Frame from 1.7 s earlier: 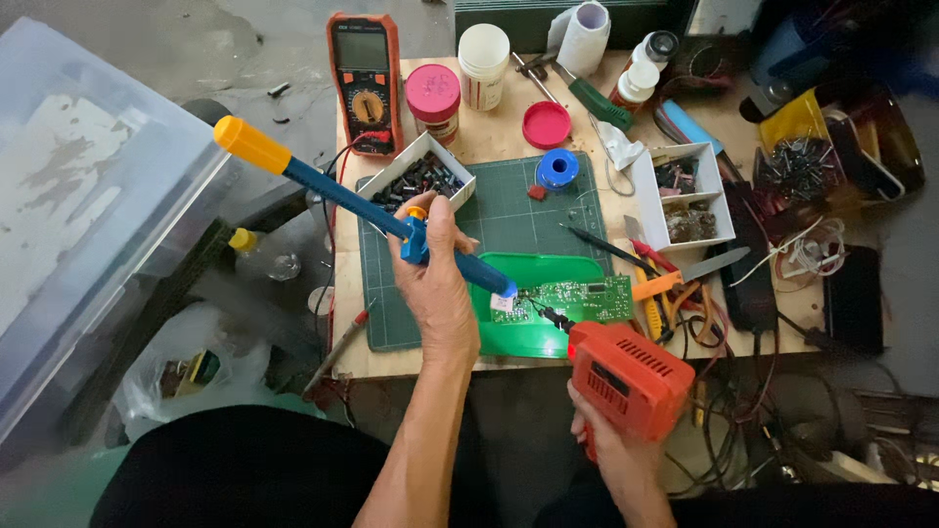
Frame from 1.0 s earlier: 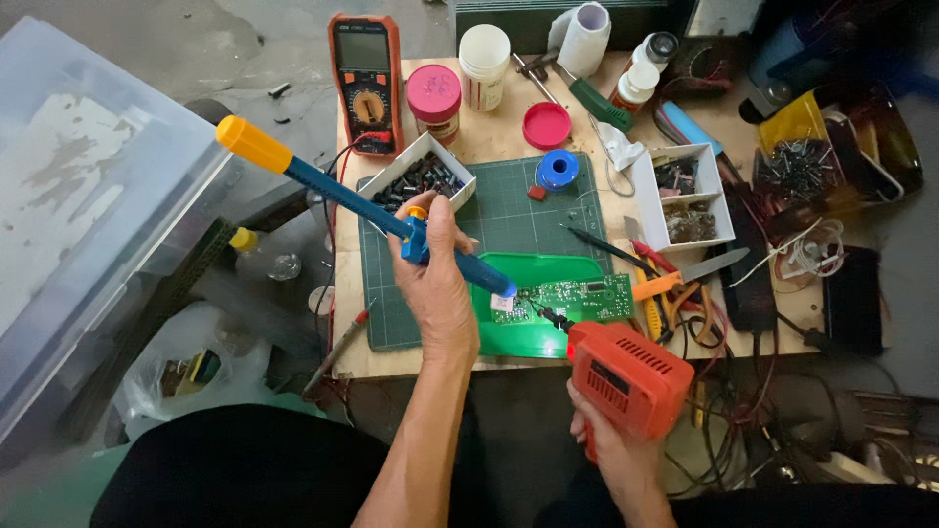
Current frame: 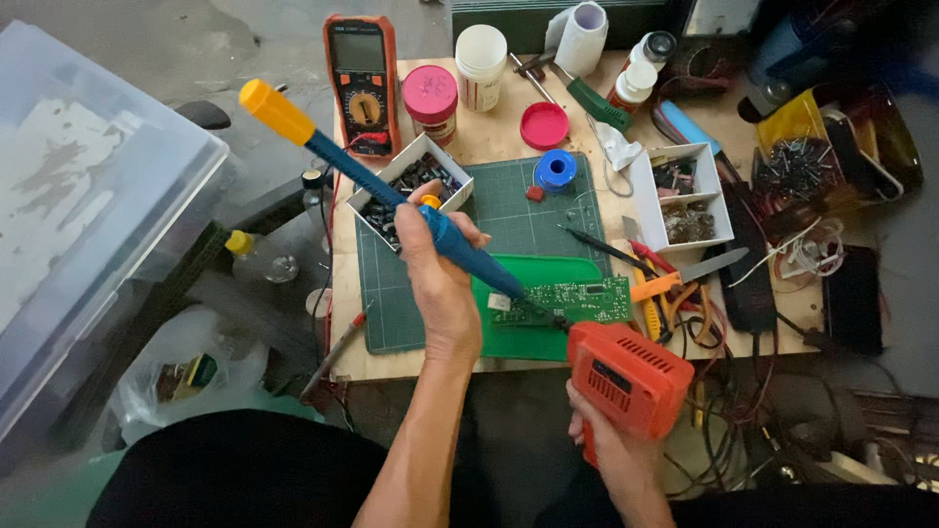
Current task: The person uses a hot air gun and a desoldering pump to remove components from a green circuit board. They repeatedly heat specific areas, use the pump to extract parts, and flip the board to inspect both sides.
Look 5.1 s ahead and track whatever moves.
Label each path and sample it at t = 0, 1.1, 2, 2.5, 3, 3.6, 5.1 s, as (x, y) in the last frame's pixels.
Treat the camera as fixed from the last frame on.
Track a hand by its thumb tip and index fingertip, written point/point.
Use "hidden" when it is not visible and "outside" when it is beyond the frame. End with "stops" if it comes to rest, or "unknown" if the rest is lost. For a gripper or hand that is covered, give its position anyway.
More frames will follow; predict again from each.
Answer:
blue and yellow desoldering pump: (399, 202) (414, 198) (416, 173) (483, 242) (466, 256) stops
orange-red soldering gun: (628, 377) (630, 378) (715, 386) (705, 211) (701, 196) stops
green and tan circuit board: (563, 304) (563, 304) (563, 304) (563, 304) (569, 303) (532, 270) (512, 279)
left hand: (402, 219)/(441, 189) (420, 216)/(453, 191) (430, 237)/(404, 192) (510, 292)/(491, 237) (524, 328)/(525, 280) (500, 321)/(544, 312) (500, 304)/(525, 302)
right hand: (569, 388)/(582, 361) (570, 387)/(585, 354) (638, 371)/(644, 371) (714, 247)/(730, 243) (741, 226)/(781, 196) (609, 356)/(603, 330) (611, 311)/(601, 302)

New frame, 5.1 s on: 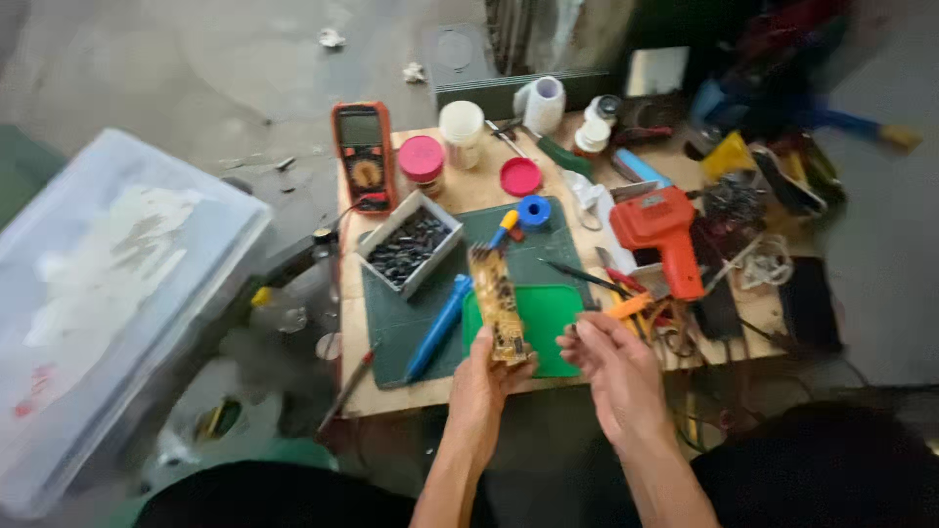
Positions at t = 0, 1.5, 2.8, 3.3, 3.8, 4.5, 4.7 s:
green and tan circuit board: (497, 305) (390, 333) hidden hidden (529, 313) (521, 325) (537, 386)
left hand: (488, 325)/(512, 326) (409, 376)/(415, 363) unknown
right hand: (585, 325)/(577, 319) (469, 301)/(469, 302) (476, 159)/(486, 158) (517, 156)/(504, 148) (574, 47)/(570, 68) (606, 360)/(586, 339) (613, 408)/(591, 393)

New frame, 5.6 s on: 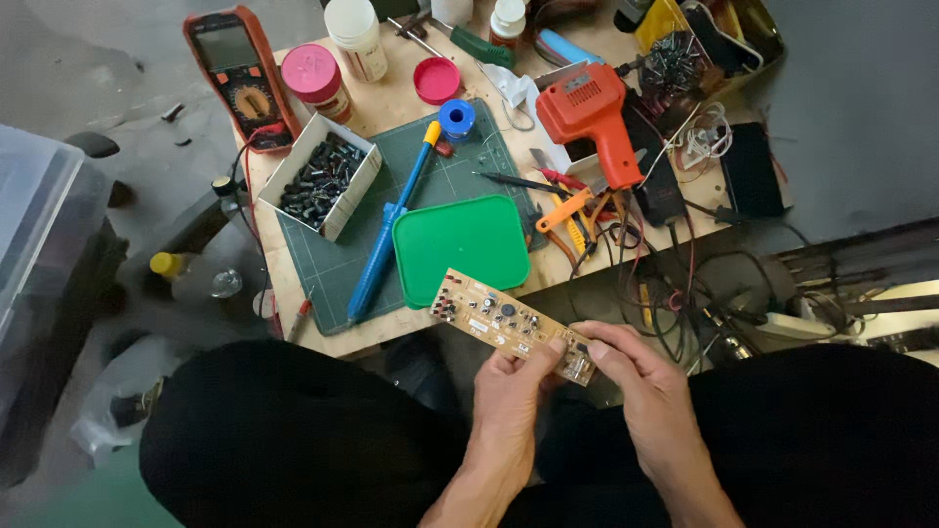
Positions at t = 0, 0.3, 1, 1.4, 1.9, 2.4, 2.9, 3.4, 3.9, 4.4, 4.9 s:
green and tan circuit board: (515, 326) (504, 322) (496, 322) (495, 322) (491, 320) (491, 321) (496, 316) (503, 318) (503, 318) (499, 322) (494, 325)
left hand: (558, 342)/(550, 335) (542, 327)/(540, 329) (528, 330)/(530, 326) (536, 332)/(533, 327) (539, 337)/(539, 330) (538, 336)/(539, 329) (549, 340)/(552, 335) (538, 342)/(552, 347) (536, 340)/(552, 344) (530, 336)/(538, 331) (540, 337)/(544, 331)
right hand: (594, 349)/(575, 333) (582, 347)/(563, 333) (570, 334)/(552, 323) (569, 339)/(552, 326) (570, 341)/(551, 328) (569, 340)/(552, 329) (566, 335)/(560, 331) (567, 340)/(566, 333) (567, 342)/(564, 335) (571, 337)/(556, 326) (566, 345)/(554, 328)

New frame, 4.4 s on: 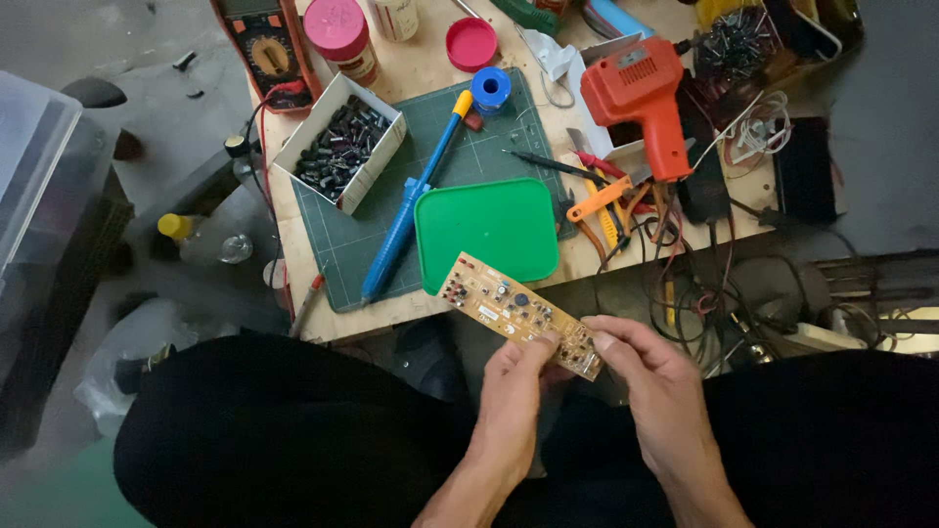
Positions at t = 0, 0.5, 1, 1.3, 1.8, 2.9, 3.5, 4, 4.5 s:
green and tan circuit board: (522, 315) (518, 319) (512, 317) (502, 306) (500, 307) (519, 296) (523, 295) (520, 291) (514, 295)
left hand: (555, 333)/(563, 329) (568, 337)/(571, 330) (551, 327)/(557, 326) (546, 321)/(548, 324) (549, 322)/(547, 327) (536, 331)/(551, 307) (543, 335)/(548, 303) (528, 320)/(534, 298) (534, 325)/(530, 304)

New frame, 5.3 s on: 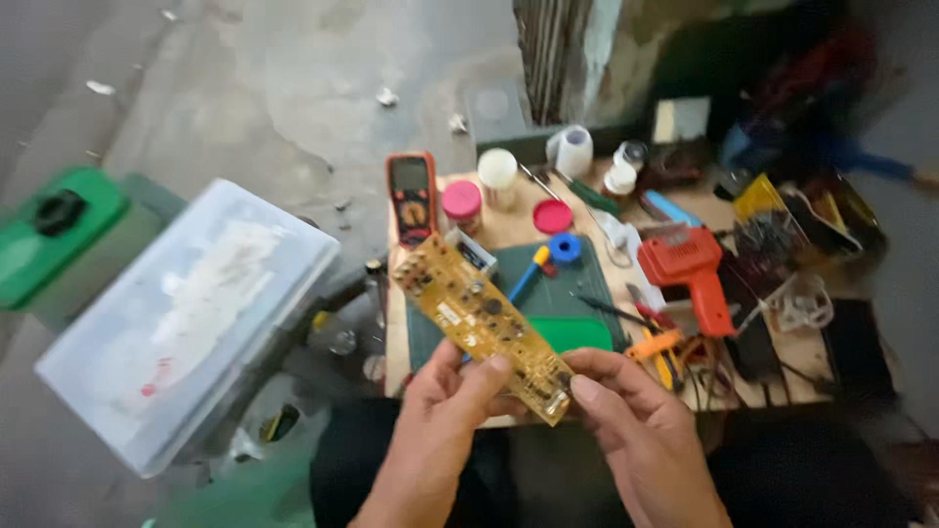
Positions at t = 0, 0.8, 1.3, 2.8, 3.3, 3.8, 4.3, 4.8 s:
green and tan circuit board: (486, 326) (532, 202) (536, 148) (469, 305) (468, 370) (474, 377) (482, 369) (477, 379)
left hand: (502, 358)/(513, 336) (538, 227)/(523, 205) (551, 238)/(547, 225) (499, 366)/(497, 345) (491, 407)/(493, 396) (497, 406)/(497, 400) (494, 403)/(501, 400) (505, 407)/(507, 415)
right hand: (578, 382)/(562, 361) (595, 283)/(600, 250) (590, 284)/(577, 249) (545, 356)/(543, 341) (532, 411)/(530, 386) (533, 415)/(531, 393) (535, 422)/(535, 404) (538, 425)/(535, 409)

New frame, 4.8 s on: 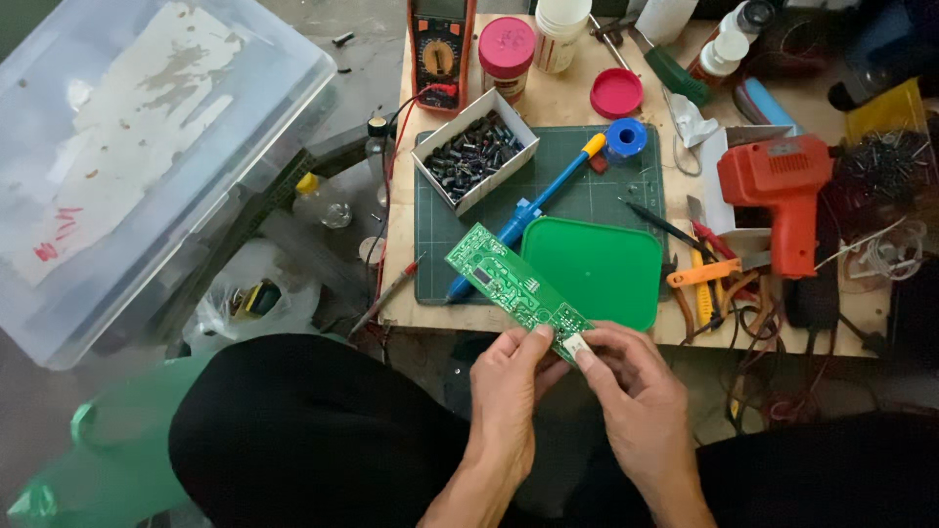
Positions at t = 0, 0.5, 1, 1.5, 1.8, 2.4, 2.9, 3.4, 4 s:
green and tan circuit board: (519, 293) (523, 293) (526, 290) (523, 277) (524, 274) (524, 277) (601, 281) (704, 284) (719, 291)
left hand: (546, 330)/(548, 339) (551, 336)/(558, 332) (550, 335)/(557, 331) (553, 345)/(557, 332) (553, 344)/(556, 328) (558, 346)/(564, 325) (566, 329)/(578, 307) (600, 342)/(591, 313) (602, 342)/(600, 316)
right hand: (584, 356)/(582, 338) (584, 357)/(581, 340) (588, 353)/(587, 336) (568, 346)/(567, 326) (568, 347)/(564, 330) (570, 351)/(565, 333) (607, 316)/(608, 315) (639, 323)/(636, 321) (650, 328)/(646, 323)

